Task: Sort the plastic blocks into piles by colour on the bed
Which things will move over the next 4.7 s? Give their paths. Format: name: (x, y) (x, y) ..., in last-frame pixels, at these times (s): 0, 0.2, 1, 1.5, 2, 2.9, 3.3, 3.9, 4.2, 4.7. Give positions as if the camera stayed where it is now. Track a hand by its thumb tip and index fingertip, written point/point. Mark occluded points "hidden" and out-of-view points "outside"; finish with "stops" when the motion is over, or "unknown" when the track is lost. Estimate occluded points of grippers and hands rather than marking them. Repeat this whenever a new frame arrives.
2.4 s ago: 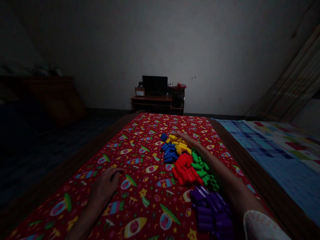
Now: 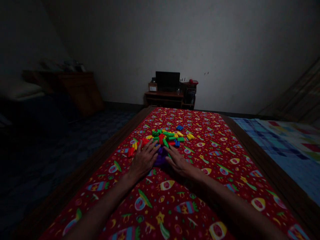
pile of multicoloured plastic blocks: (160, 144) (161, 147) (156, 152) (159, 152) (162, 148) (160, 152) (163, 156) (164, 151) (164, 149) (163, 142)
left hand: (157, 154)/(162, 146) (149, 153)/(152, 144) (142, 147)/(139, 139) (150, 146)/(144, 135) (175, 156)/(172, 140) (173, 152)/(172, 144) (155, 188)/(160, 169) (165, 159)/(164, 144) (182, 184)/(186, 170) (173, 160)/(177, 154)
right hand: (168, 158)/(165, 147) (184, 138)/(180, 134) (159, 129)/(155, 136) (204, 152)/(201, 150) (206, 155)/(204, 150) stops

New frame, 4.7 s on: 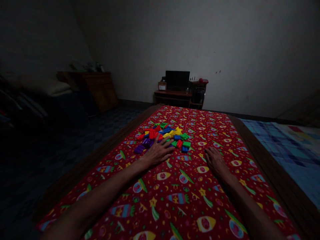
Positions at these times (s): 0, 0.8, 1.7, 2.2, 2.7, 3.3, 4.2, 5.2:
pile of multicoloured plastic blocks: (163, 137) (159, 138) (157, 136) (158, 137) (162, 139) (157, 140) (165, 144) (175, 152)
left hand: (172, 155)/(176, 150) (181, 148)/(182, 142) (185, 138)/(185, 136) (177, 152)/(180, 147) (148, 136)/(151, 129) (136, 135)/(139, 132) (161, 131)/(164, 128) unknown
right hand: (206, 154)/(204, 150) (202, 153)/(202, 146) (230, 153)/(232, 148) (230, 153)/(233, 148) (230, 153)/(232, 148) (230, 154)/(232, 148) (230, 153)/(232, 148) (230, 155)/(229, 151)

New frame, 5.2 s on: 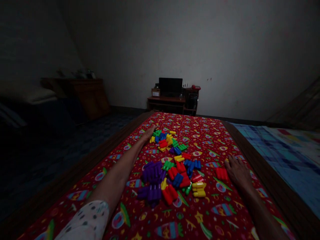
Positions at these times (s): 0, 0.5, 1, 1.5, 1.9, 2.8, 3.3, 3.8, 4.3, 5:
pile of multicoloured plastic blocks: (167, 166) (173, 171) (174, 170) (178, 178) (180, 177) (182, 175) (185, 169) (183, 165) (185, 168) (183, 171)
yellow plastic block: hidden hidden hidden hidden hidden hidden hidden hidden (200, 163) (195, 149)
right hand: (227, 166)/(225, 160) (227, 165)/(226, 159) (226, 164)/(226, 157) (226, 163)/(227, 157) (226, 162)/(228, 156) (223, 155)/(215, 156) (201, 156)/(193, 150) (199, 159)/(192, 152) (207, 156)/(203, 153) (196, 151)/(197, 153)

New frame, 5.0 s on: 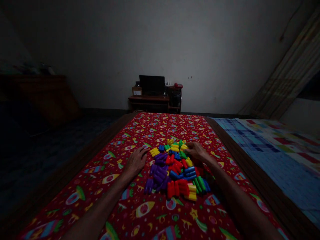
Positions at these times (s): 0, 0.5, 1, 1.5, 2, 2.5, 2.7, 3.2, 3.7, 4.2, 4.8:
yellow plastic block: (184, 147) (213, 138) stops
yellow plastic block: hidden hidden hidden hidden (189, 136) (214, 139) stops
yellow plastic block: hidden (173, 150) (173, 150) (173, 150) (173, 150) (173, 150) (173, 150) (177, 150) (212, 141) stops
yellow plastic block: hidden hidden hidden hidden hidden hidden hidden hidden hidden (169, 149) (178, 139)
left hand: (146, 154)/(149, 150) (145, 154)/(147, 151) (145, 156)/(147, 150) (136, 155)/(136, 147) stops
right hand: (185, 149)/(186, 151) (212, 139)/(214, 137) (180, 144)/(177, 138) (183, 147)/(177, 143) (188, 139)/(188, 142) (214, 138)/(213, 136) (203, 134)/(201, 134) (179, 148)/(175, 144) (214, 138)/(212, 136) (176, 146)/(172, 142) (181, 139)/(179, 140)

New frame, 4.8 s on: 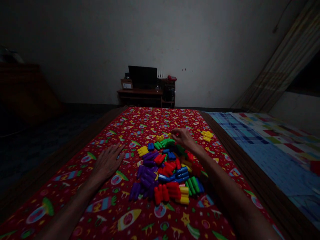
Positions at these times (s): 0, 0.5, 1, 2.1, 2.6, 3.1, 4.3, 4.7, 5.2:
yellow plastic block: (170, 135) (214, 136) (214, 139) (214, 139) hidden hidden hidden hidden hidden
yellow plastic block: (159, 138) (159, 138) (159, 138) (207, 133) hidden hidden hidden hidden hidden
yellow plastic block: (142, 151) (142, 151) (142, 151) (142, 151) (142, 151) (143, 149) (205, 135) hidden hidden
yellow plastic block: hidden hidden hidden hidden hidden hidden (175, 156) (175, 156) (190, 131)
left hand: (122, 155)/(123, 147) (122, 154)/(123, 146) (122, 155)/(123, 147) (122, 155)/(123, 147) (122, 154)/(123, 146) (143, 158)/(148, 151) (137, 153)/(140, 153) stops
right hand: (173, 135)/(171, 136) (216, 134)/(214, 134) (187, 128)/(184, 124) (210, 134)/(209, 132) (199, 128)/(197, 129) (180, 153)/(178, 155) (206, 133)/(205, 132) (179, 149)/(179, 151) (194, 132)/(190, 129)

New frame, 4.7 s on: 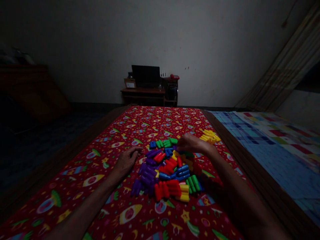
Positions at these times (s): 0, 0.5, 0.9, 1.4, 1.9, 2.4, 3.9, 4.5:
yellow plastic block: (175, 155) (192, 130) (204, 133) hidden hidden hidden hidden hidden
yellow plastic block: hidden hidden hidden (190, 134) (198, 133) stops
yellow plastic block: hidden (189, 164) (189, 164) (189, 164) (189, 164) (188, 165) (211, 139) (212, 140)
right hand: (180, 148)/(180, 150) (195, 131)/(192, 128) (207, 129)/(206, 128) (189, 136)/(189, 139) (181, 161)/(182, 157) (184, 164)/(177, 161) (211, 130)/(208, 127) (182, 158)/(175, 154)

